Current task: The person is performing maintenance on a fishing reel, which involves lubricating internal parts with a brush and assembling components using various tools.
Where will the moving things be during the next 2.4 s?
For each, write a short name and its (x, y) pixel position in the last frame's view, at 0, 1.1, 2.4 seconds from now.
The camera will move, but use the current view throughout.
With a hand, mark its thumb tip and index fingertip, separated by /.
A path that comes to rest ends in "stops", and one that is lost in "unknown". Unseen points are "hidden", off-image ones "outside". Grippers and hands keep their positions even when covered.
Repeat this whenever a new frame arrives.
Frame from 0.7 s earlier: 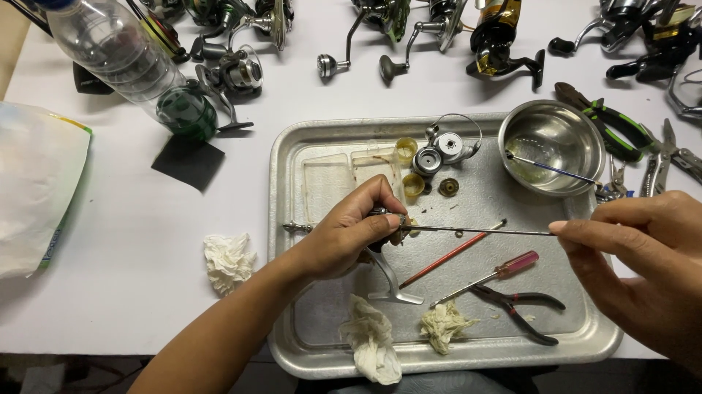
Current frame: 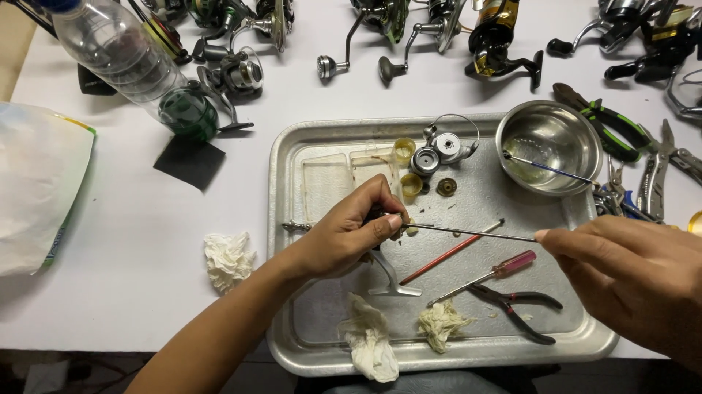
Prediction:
fishing reel body with silver foot: (382, 231) (366, 201) (390, 218)
thin metal rod tool: (474, 233) (484, 295) (485, 289)
left hand: (396, 221)/(396, 220) (368, 180)/(367, 173) (382, 200)/(381, 175)
right hand: (554, 248)/(544, 237) (546, 293)/(534, 279) (536, 275)/(527, 260)

